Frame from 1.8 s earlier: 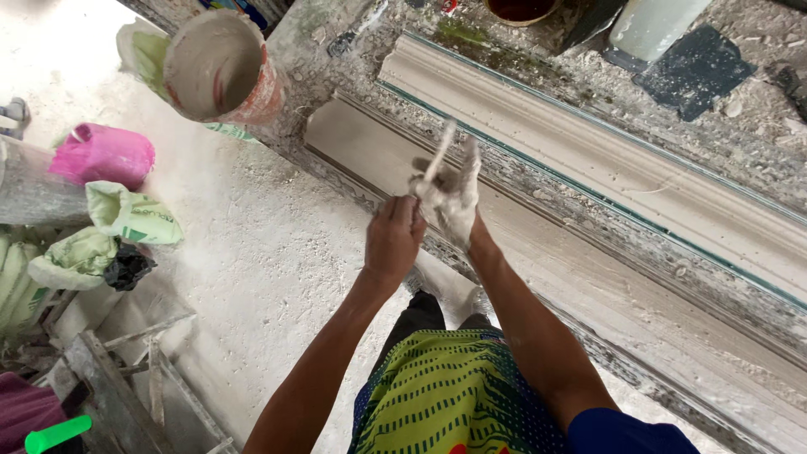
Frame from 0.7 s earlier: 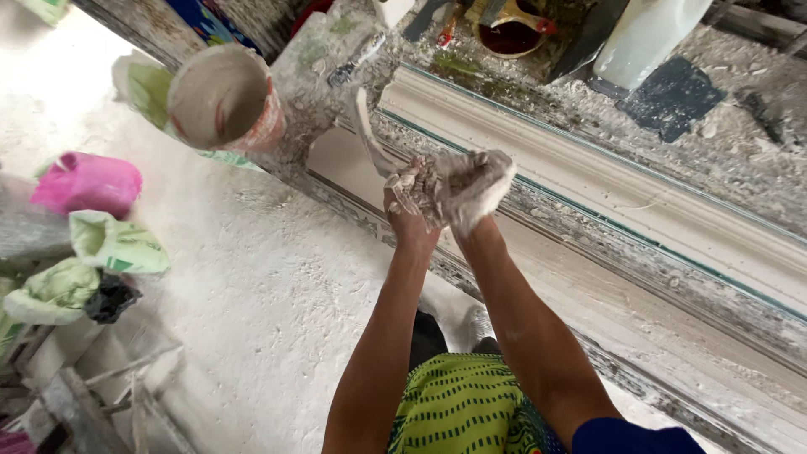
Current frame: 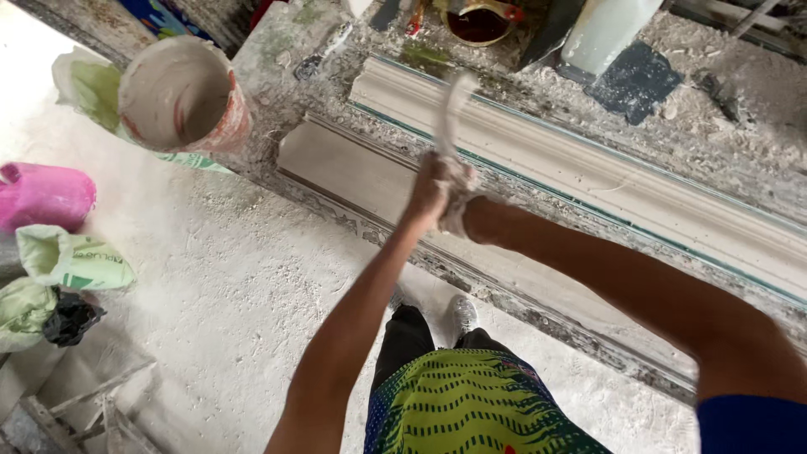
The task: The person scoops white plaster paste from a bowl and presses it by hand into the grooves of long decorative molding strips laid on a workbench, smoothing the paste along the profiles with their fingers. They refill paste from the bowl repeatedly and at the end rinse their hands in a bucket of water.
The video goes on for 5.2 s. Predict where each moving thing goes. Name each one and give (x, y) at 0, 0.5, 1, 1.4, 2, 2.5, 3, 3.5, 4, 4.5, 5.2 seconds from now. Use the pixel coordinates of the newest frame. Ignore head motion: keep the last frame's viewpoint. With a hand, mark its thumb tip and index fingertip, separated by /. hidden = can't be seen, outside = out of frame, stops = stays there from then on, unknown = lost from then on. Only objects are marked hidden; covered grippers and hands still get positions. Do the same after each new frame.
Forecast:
curved plaster-coated scraper: (446, 129) (404, 147) (296, 173) (312, 210) (328, 223) (327, 229) (332, 232) (334, 232) (327, 238) (330, 234) (321, 238)
left hand: (460, 151)/(465, 168) (422, 180)/(425, 168) (331, 216)/(325, 204) (336, 253)/(339, 243) (346, 261)/(350, 256) (348, 269)/(352, 261) (353, 274)/(355, 263) (352, 275)/(355, 264) (347, 277)/(353, 270) (346, 279)/(351, 270) (340, 277)/(342, 267)
right hand: (436, 208)/(430, 200) (432, 186)/(421, 186) (455, 183)/(451, 180) (493, 158)/(490, 167) (485, 212)/(482, 214) (483, 214)/(482, 214) (489, 190)/(490, 194) (498, 188)/(505, 196) (543, 201)/(546, 214) (379, 213)/(395, 198) (388, 220)/(409, 181)

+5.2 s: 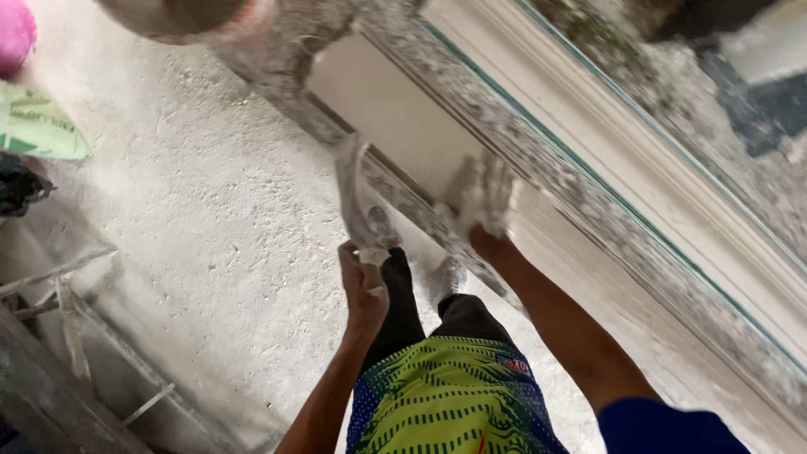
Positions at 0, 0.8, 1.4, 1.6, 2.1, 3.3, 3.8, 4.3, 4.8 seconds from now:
curved plaster-coated scraper: (352, 202) (316, 95) (326, 101) (354, 79) (364, 76) (577, 281) (685, 369) outside outside
left hand: (367, 255)/(370, 241) (307, 150)/(310, 145) (312, 150)/(304, 145) (327, 131)/(321, 120) (333, 114)/(329, 105) (554, 311)/(550, 306) (662, 397)/(665, 390) outside outside
right hand: (431, 194)/(477, 160) outside (383, 75)/(375, 67) (437, 97)/(431, 75) (401, 30)/(394, 25) (609, 252)/(590, 239) (723, 337)/(699, 320) outside outside

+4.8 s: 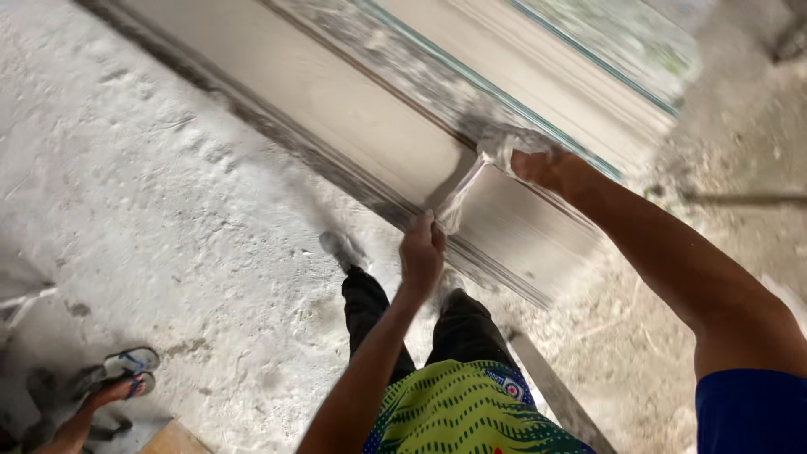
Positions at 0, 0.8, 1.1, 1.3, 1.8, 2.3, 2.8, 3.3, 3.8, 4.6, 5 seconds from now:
curved plaster-coated scraper: (463, 187) (621, 315) (549, 285) (415, 211) (108, 128) (7, 73) outside outside outside (148, 40) (276, 113)
left hand: (436, 223)/(434, 219) (582, 352)/(587, 335) (504, 324)/(501, 313) (387, 263)/(380, 252) (110, 186)/(106, 178) (3, 131)/outside outside outside outside (116, 97)/(115, 83) (224, 140)/(234, 133)
right hand: (491, 134)/(481, 133) (658, 282)/(651, 271) (686, 194)/(670, 201) (564, 132)/(537, 138) outside outside outside outside outside (447, 225)/(495, 203) (381, 127)/(397, 106)

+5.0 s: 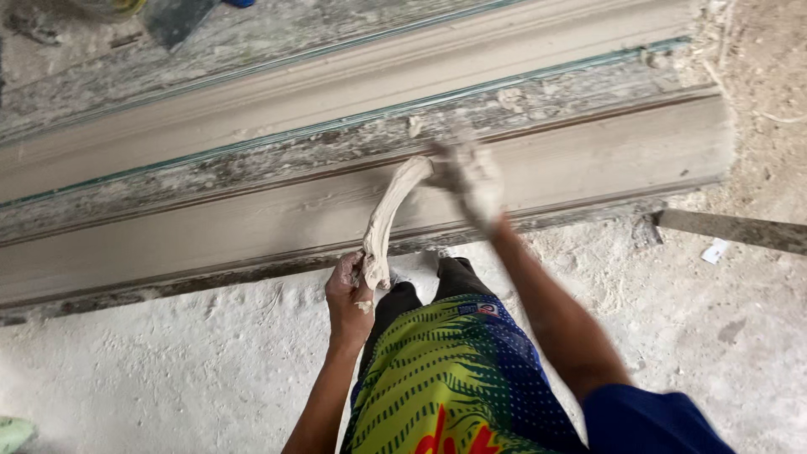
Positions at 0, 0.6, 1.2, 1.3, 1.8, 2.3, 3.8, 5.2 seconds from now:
curved plaster-coated scraper: (383, 217) (285, 209) (293, 251) (299, 247) (309, 237) (318, 239) (291, 259) (98, 327)
left hand: (372, 266)/(370, 256) (294, 253)/(295, 245) (303, 296)/(300, 288) (306, 292)/(305, 282) (318, 284)/(313, 274) (325, 286)/(323, 277) (307, 304)/(304, 296) (111, 356)/(120, 347)
right hand: (464, 156)/(457, 131) (392, 258)/(384, 262) (652, 161)/(689, 169) (635, 158)/(677, 166) (599, 188)/(652, 163) (520, 166)/(531, 171) (340, 235)/(333, 193) (168, 223)/(148, 188)

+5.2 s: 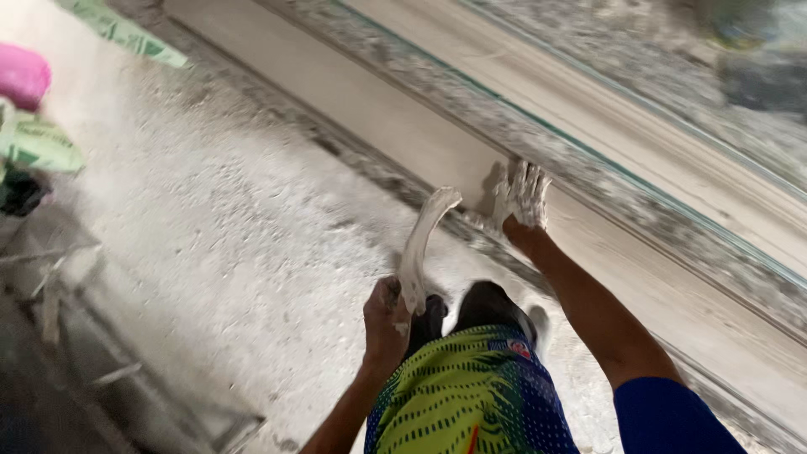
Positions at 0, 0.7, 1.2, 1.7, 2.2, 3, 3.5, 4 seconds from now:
curved plaster-coated scraper: (415, 248) (158, 139) (109, 88) (37, 24) outside outside outside (192, 14)
left hand: (410, 286)/(412, 279) (156, 174)/(164, 176) (94, 117)/(106, 118) (16, 60)/(30, 61) outside outside (74, 4)/(83, 8) (184, 21)/(191, 27)
right hand: (483, 191)/(505, 156) (238, 37)/(241, 0) (254, 45)/(257, 15) outside outside outside (145, 31)/(155, 44) (185, 4)/(183, 11)

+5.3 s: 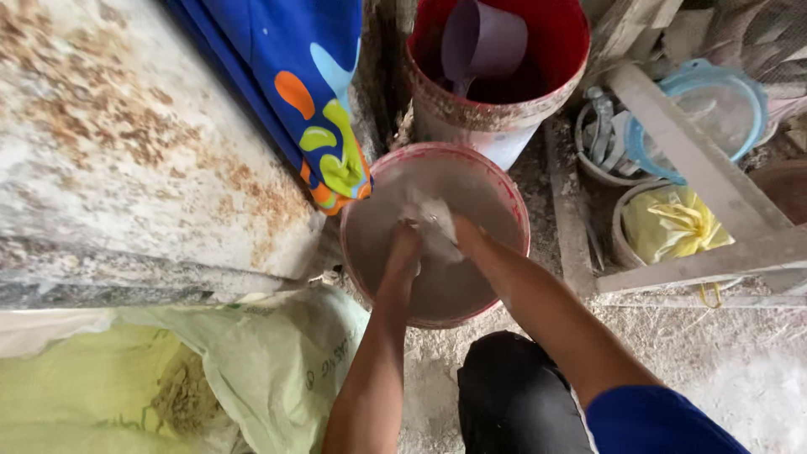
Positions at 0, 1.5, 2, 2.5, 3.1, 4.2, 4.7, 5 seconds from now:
curved plaster-coated scraper: (435, 233) (441, 241) hidden hidden (429, 251) (442, 195) (433, 197) (427, 197)
left hand: (415, 214)/(422, 220) (458, 228)/(457, 234) (415, 190)/(441, 184) (414, 186)/(436, 187) (422, 180)/(438, 189) (431, 178)/(451, 184) (467, 224)/(455, 216) (428, 184)/(438, 182)
right hand: (405, 205)/(407, 207) (410, 241)/(412, 234) (405, 205)/(409, 199) (409, 181)/(404, 193) (427, 182)/(419, 190) (420, 188)/(418, 193) (433, 177)/(433, 182) (438, 185)/(427, 193)

